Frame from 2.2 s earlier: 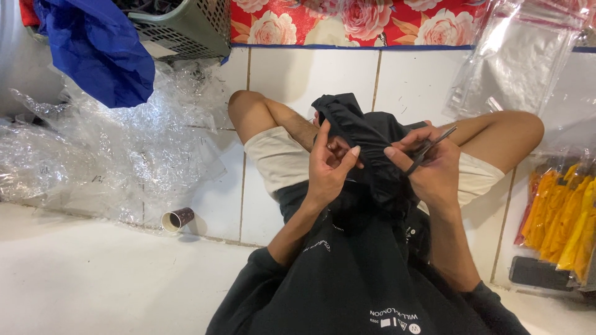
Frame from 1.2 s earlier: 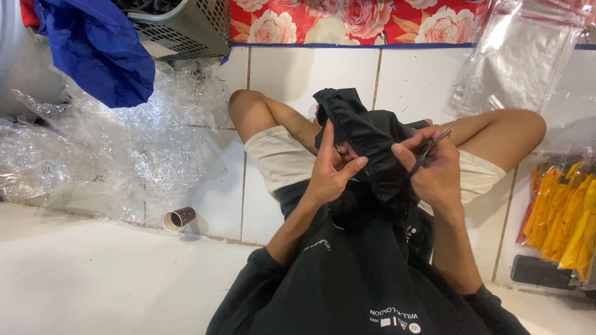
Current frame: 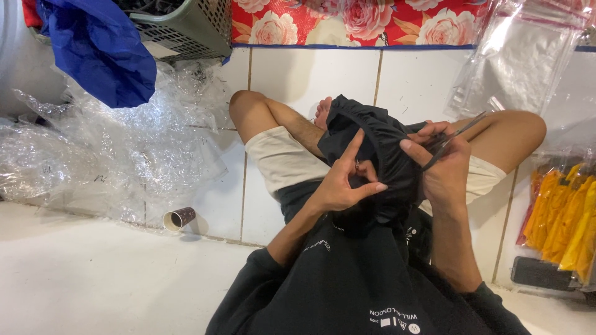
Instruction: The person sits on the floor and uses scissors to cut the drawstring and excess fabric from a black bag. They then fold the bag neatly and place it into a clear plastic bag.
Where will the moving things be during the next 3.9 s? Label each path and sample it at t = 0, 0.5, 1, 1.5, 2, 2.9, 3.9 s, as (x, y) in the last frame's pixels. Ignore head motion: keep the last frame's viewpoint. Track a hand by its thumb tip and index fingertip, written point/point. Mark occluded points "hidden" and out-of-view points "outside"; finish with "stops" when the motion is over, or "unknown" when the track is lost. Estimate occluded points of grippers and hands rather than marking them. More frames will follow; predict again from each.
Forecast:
black-handled scissors: (447, 141) (427, 150) (446, 142) (433, 149) (440, 152) (434, 149) (426, 148)
left hand: (382, 190)/(363, 126) (361, 146)/(354, 122) (360, 153)/(352, 128) (374, 174)/(363, 129) (373, 177)/(346, 117) (385, 195)/(376, 131) (364, 156)/(357, 122)
right hand: (402, 140)/(419, 136) (384, 155)/(397, 148) (405, 137)/(415, 132) (389, 150)/(407, 141) (396, 153)/(414, 146) (387, 152)/(409, 145) (389, 159)/(403, 149)

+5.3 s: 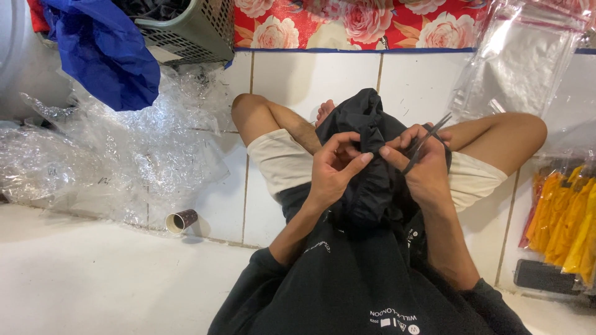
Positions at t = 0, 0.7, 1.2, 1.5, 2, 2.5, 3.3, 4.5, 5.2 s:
black fabric bag with elastic edge: (369, 154) (376, 157) (379, 158) (379, 157) (375, 153) (372, 149) (374, 159) (392, 155) (376, 162)
black-handled scissors: (425, 141) (445, 142) (449, 143) (449, 141) (387, 175) (419, 169) (429, 148) (364, 196) (402, 166)
left hand: (368, 156)/(361, 136) (361, 153)/(363, 134) (364, 163)/(359, 131) (364, 168)/(356, 128) (355, 141)/(351, 140) (333, 125)/(335, 124) (369, 171)/(346, 117) (372, 157)/(367, 165) (349, 137)/(353, 144)
right hand: (380, 148)/(400, 147) (400, 138)/(422, 142) (406, 139)/(428, 144) (407, 137)/(424, 133) (364, 181)/(370, 169) (378, 160)/(401, 158) (390, 144)/(410, 145) (360, 202)/(360, 193) (371, 171)/(386, 157)

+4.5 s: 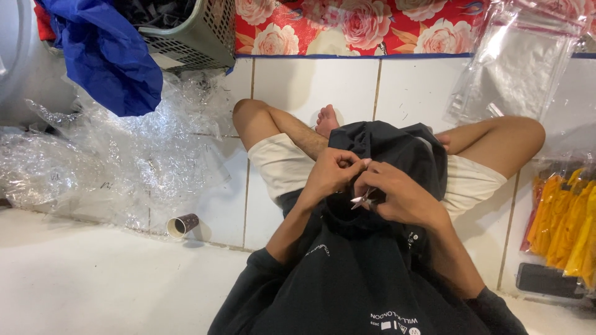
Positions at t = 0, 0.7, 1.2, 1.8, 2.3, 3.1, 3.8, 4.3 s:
black fabric bag with elastic edge: (391, 158) (375, 165) (379, 174) (402, 160) (406, 157) (373, 131) (364, 138) (367, 133)
black-handled scissors: (363, 199) (401, 169) (435, 152) (503, 156) (510, 173) (516, 142) (364, 154) (356, 147)
left hand: (371, 161)/(366, 168) (348, 141)/(353, 147) (374, 168)/(375, 148) (350, 161)/(333, 158) (333, 168)/(340, 139) (299, 146)/(298, 132) (370, 152)/(378, 139) (364, 145)/(365, 142)
right hand: (360, 205)/(359, 195) (370, 174)/(385, 160) (398, 155)/(405, 148) (462, 159)/(476, 144) (457, 176)/(470, 166) (475, 141)/(495, 122) (372, 180)/(375, 173) (371, 172)/(369, 148)

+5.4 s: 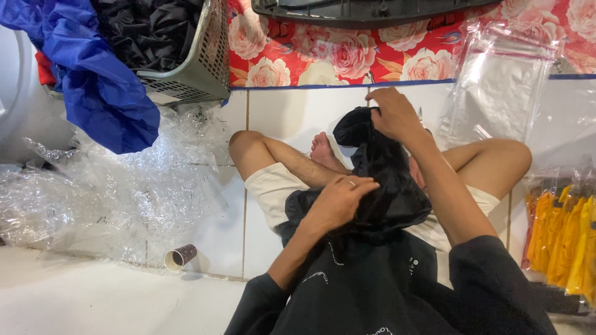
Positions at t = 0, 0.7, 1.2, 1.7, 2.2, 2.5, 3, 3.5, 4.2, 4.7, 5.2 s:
black fabric bag with elastic edge: (377, 177) (356, 158) (385, 49) (359, 103) (360, 108) (343, 110) (372, 64) (363, 55) (353, 66) (359, 72) (383, 70)
left hand: (360, 195)/(374, 185) (320, 221)/(308, 214) (220, 97)/(225, 80) (242, 87)/(258, 80) (341, 141)/(341, 131) (298, 118)/(296, 118) (249, 89)/(228, 106) (258, 91)/(244, 63) (227, 88)/(232, 84) (245, 88)/(249, 94) (239, 84)/(233, 93)
right hand: (374, 109)/(369, 97) (418, 58)/(412, 53) outside (481, 100)/(475, 79) (402, 116)/(385, 92) (396, 102)/(400, 120) (450, 64)/(502, 26) (467, 78)/(466, 70) (480, 68)/(477, 76) (466, 84)/(468, 96) (528, 40)/(523, 63)

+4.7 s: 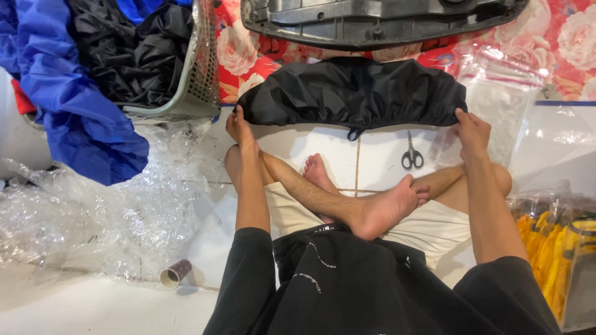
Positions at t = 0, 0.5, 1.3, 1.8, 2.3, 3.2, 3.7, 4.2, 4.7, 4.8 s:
black fabric bag with elastic edge: (354, 95) (378, 102) (372, 92) (371, 103) (378, 97) (348, 88) (354, 91) (357, 94) stops
left hand: (238, 107)/(241, 113) (232, 109)/(226, 119) (242, 103)/(219, 79) (245, 128)/(236, 117) (219, 104)/(215, 99) (346, 123)/(352, 113) (359, 86)/(358, 78) (366, 95)/(363, 92) (364, 112)/(364, 108) (366, 116)/(365, 112)
right hand: (459, 110)/(460, 122) (521, 79)/(515, 100) (518, 90)/(516, 73) unknown

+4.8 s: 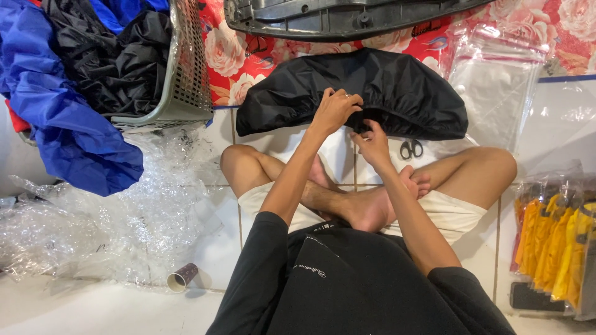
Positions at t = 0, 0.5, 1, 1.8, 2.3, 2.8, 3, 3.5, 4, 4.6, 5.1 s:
black fabric bag with elastic edge: (352, 89) (352, 101) (355, 110) (353, 115) (352, 114) (346, 113) (364, 112) (367, 113) (369, 89) (362, 95) (367, 92)
left hand: (360, 108)/(358, 105) (359, 122)/(358, 121) (359, 139)/(359, 136) (351, 151)/(354, 145) (349, 145)/(357, 147) (349, 151)/(358, 140) (357, 155)/(365, 145) (372, 170)/(365, 159) (356, 123)/(365, 111) (368, 130)/(366, 121) (375, 121)/(368, 123)
right hand: (351, 134)/(363, 121) (350, 140)/(352, 141) (343, 171)/(350, 163) (368, 159)/(362, 154) (365, 171)/(365, 159) (444, 152)/(462, 119) (488, 137)/(496, 103) (499, 133)/(480, 130) (489, 102)/(512, 74) (368, 110)/(373, 83) (392, 72)/(409, 50)

